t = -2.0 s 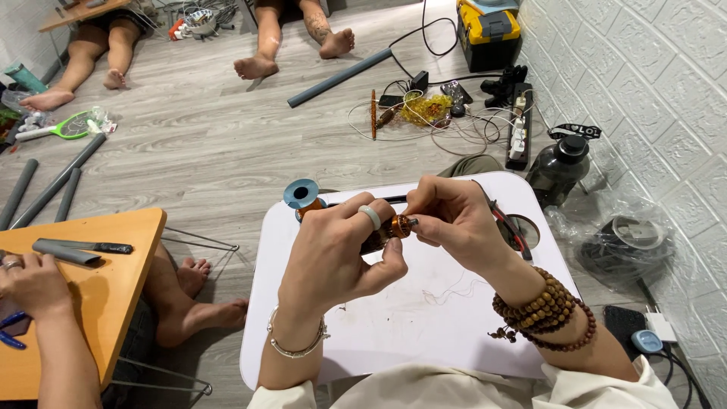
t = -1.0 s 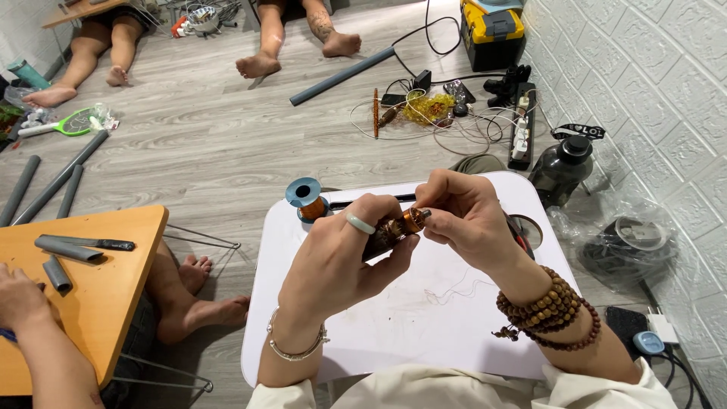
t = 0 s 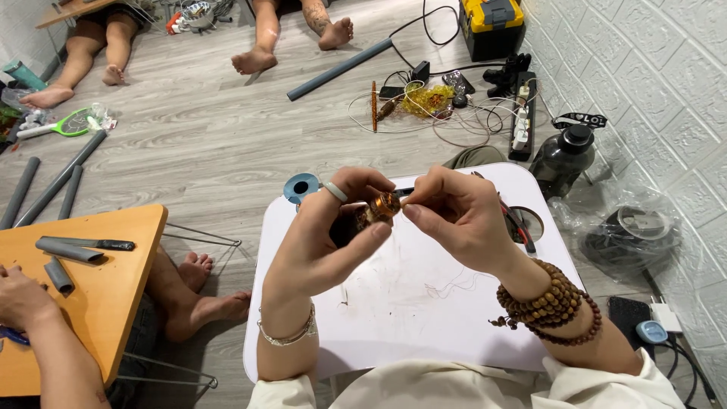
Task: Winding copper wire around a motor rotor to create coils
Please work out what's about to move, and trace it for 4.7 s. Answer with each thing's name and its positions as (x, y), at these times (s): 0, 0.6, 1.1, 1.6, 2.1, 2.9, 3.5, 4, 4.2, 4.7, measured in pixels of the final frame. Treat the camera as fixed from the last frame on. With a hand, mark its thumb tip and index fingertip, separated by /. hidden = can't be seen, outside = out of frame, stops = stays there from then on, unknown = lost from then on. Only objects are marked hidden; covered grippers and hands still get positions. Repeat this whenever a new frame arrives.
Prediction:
motor rotor with copper windings: (363, 218) (367, 202) (381, 211) (385, 231) (388, 239) (390, 251) (385, 260) (362, 215) (362, 209) (376, 217)
thin copper wire strand: (452, 279) (402, 258) (417, 271) (439, 285) (458, 289) (449, 268) (453, 269) (458, 273) (462, 279) (448, 280)
left hand: (388, 227)/(393, 188) (387, 208)/(395, 168) (396, 222)/(397, 189) (399, 239)/(396, 224) (405, 250)/(391, 244) (404, 261)/(390, 247) (401, 273)/(407, 220) (392, 235)/(371, 186) (390, 228)/(374, 182) (389, 228)/(378, 205)
right hand: (409, 210)/(408, 210) (412, 211)/(403, 211) (417, 210)/(399, 211) (409, 226)/(406, 218) (410, 229)/(405, 220) (408, 227)/(406, 225) (407, 231)/(410, 226) (407, 226)/(407, 225) (405, 225)/(405, 226) (410, 225)/(407, 219)

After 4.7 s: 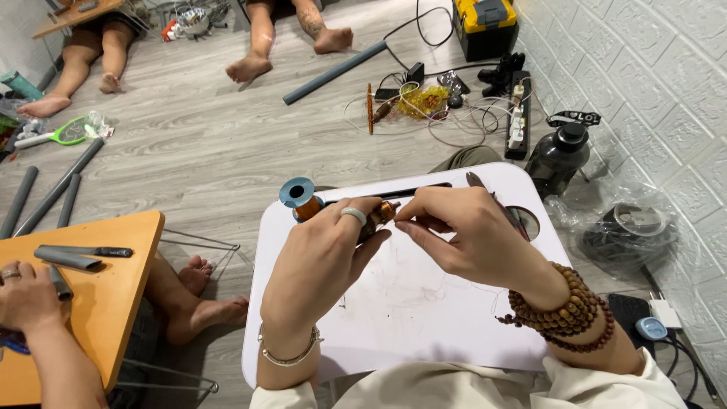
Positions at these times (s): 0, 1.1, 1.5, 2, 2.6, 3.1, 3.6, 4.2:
motor rotor with copper windings: (370, 222) (390, 262) (387, 264) (378, 254) (371, 253) (363, 250) (340, 245) (337, 246)
thin copper wire strand: (443, 284) (451, 276) (454, 275) (454, 272) (450, 267) stops
left hand: (383, 233)/(372, 210) (400, 273)/(392, 245) (404, 275)/(400, 235) (402, 262)/(388, 232) (402, 263)/(389, 229) (396, 260)/(380, 226) (377, 255)/(352, 220) (379, 256)/(353, 218)
right hand: (404, 229)/(400, 223) (404, 232)/(407, 232) (402, 237)/(406, 235) (401, 231)/(405, 228) (401, 221)/(405, 220) (399, 218)/(401, 218) (398, 215)/(399, 216) (397, 207)/(400, 209)

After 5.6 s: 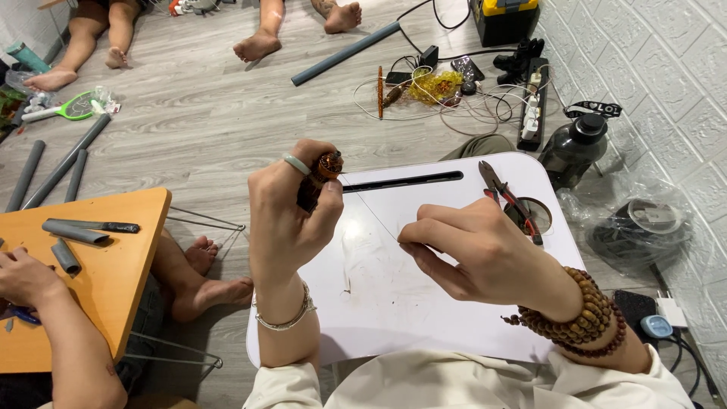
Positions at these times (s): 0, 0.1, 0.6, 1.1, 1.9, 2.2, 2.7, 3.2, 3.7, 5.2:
motor rotor with copper windings: (319, 178) (319, 178) (328, 179) (348, 179) (404, 211) (417, 235) (420, 258) (409, 255) (403, 253) (390, 211)
thin copper wire strand: (386, 227) (386, 228) (392, 229) (400, 233) (448, 260) (456, 261) (442, 227) (454, 255) (455, 260) (445, 279)
left hand: (333, 185)/(341, 166) (333, 186)/(341, 167) (339, 189)/(351, 167) (363, 185)/(368, 161) (416, 223)/(420, 198) (428, 247)/(429, 237) (431, 273)/(432, 252) (423, 272)/(421, 242) (414, 270)/(416, 235) (410, 231)/(401, 201)
right hand: (413, 247)/(405, 242) (412, 249)/(407, 245) (422, 250)/(415, 245) (430, 254)/(420, 247) (447, 225)/(443, 220) (454, 213)/(449, 211) (452, 208)/(451, 201) (438, 206)/(441, 205) (429, 217)/(429, 213) (414, 218)/(413, 213)

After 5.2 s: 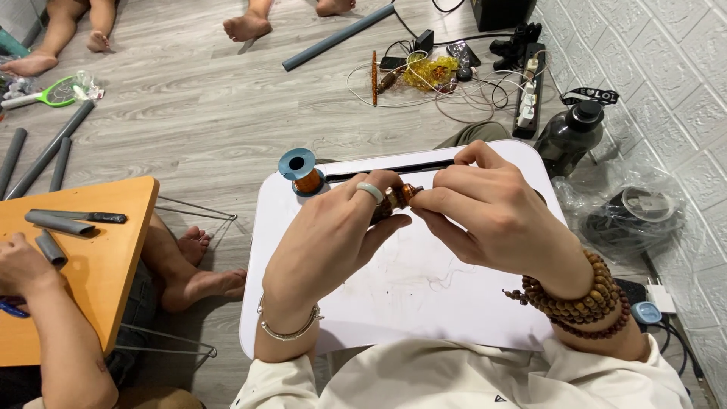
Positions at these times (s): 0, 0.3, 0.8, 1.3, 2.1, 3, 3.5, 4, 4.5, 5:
motor rotor with copper windings: (387, 201) (390, 211) (399, 222) (401, 235) (360, 217) (348, 214) (339, 207) (355, 197) (378, 189) (384, 190)
thin copper wire strand: (444, 270) (435, 263) (439, 260) (445, 258) (453, 247) (448, 233) (426, 206) (440, 220) (453, 250) (451, 237)
left hand: (409, 222)/(399, 191) (407, 226)/(396, 204) (415, 241)/(401, 217) (420, 250)/(403, 223) (397, 230)/(381, 191) (387, 232)/(367, 188) (377, 218)/(352, 179) (375, 206)/(368, 172) (386, 191)/(390, 169) (393, 194)/(397, 174)
right hand: (412, 209)/(412, 204) (414, 208)/(413, 203) (417, 208)/(419, 203) (428, 218)/(423, 211) (429, 220)/(415, 192) (436, 204)/(432, 188) (423, 219)/(443, 199) (433, 200)/(433, 189) (439, 188)/(446, 177) (453, 183)/(443, 166)

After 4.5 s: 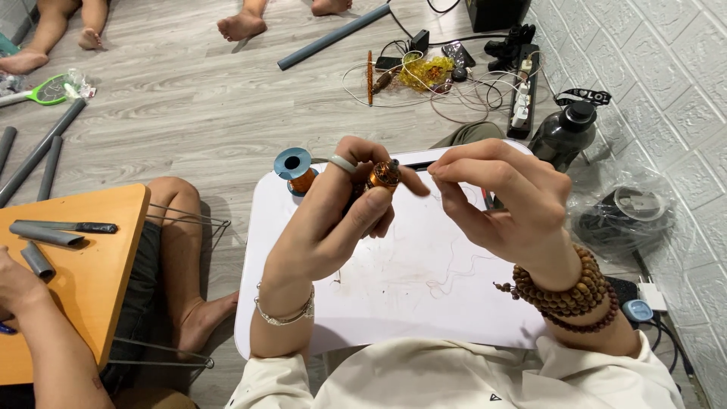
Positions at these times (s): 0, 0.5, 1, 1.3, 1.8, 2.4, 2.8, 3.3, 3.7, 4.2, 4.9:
motor rotor with copper windings: (376, 187) (381, 189) (379, 188) (368, 185) (365, 197) (366, 213) (368, 220) (368, 225) (397, 239) (384, 187) (344, 214)
thin copper wire strand: (451, 249) (450, 237) (460, 270) (410, 190) (467, 262) (468, 256) (468, 252) (467, 252) (464, 249) (476, 247) (436, 248)
left hand: (383, 190)/(387, 168) (391, 193)/(395, 173) (397, 194)/(397, 169) (382, 189)/(398, 161) (383, 212)/(399, 173) (369, 207)/(402, 187) (368, 208)/(405, 193) (371, 209)/(408, 195) (414, 250)/(434, 191) (402, 192)/(422, 176) (341, 198)/(378, 185)
right hand: (437, 187)/(444, 176) (451, 181)/(441, 164) (419, 198)/(416, 177) (417, 198)/(415, 187) (426, 216)/(424, 204) (428, 208)/(424, 198) (430, 192)/(428, 181) (432, 194)/(428, 182) (438, 172)/(438, 164) (509, 178)/(517, 177) (479, 270)/(474, 264)

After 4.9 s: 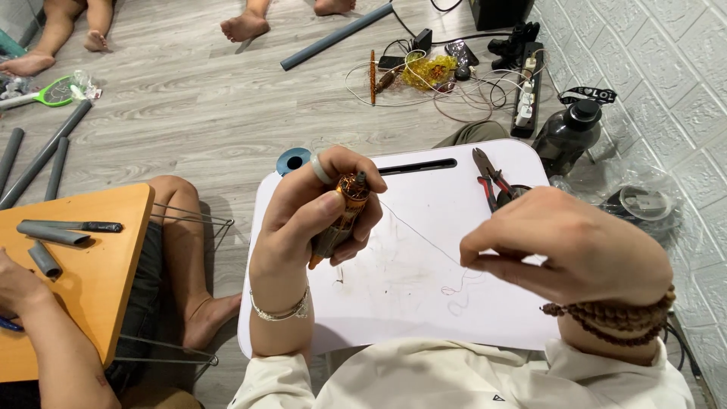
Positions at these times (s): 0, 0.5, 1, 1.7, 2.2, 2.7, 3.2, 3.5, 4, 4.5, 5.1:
motor rotor with copper windings: (342, 212) (359, 197) (415, 202) (428, 247) (419, 244) (416, 245) (414, 250) (414, 251) (405, 228) (386, 196) (391, 195)
thin copper wire strand: (435, 247) (426, 251) (439, 265) (443, 216) (436, 213) (429, 210) (421, 215) (420, 216) (460, 256) (438, 266) (426, 259)
left hand: (339, 197)/(376, 184) (360, 186)/(387, 159) (416, 217)/(438, 181) (431, 266)/(432, 260) (425, 265)/(410, 255) (427, 265)/(399, 261) (426, 262)/(403, 251) (429, 267)/(401, 255) (414, 240)/(410, 212) (402, 201)/(390, 175) (401, 201)/(389, 183)
right hand: (477, 268)/(473, 262) (469, 292)/(464, 284) (436, 245)/(435, 244) (447, 182)/(447, 173) (440, 178)/(434, 166) (433, 180)/(431, 171) (424, 197)/(422, 189) (424, 199)/(421, 189) (416, 206)/(417, 197) (412, 217)/(398, 164) (411, 212)/(403, 173)

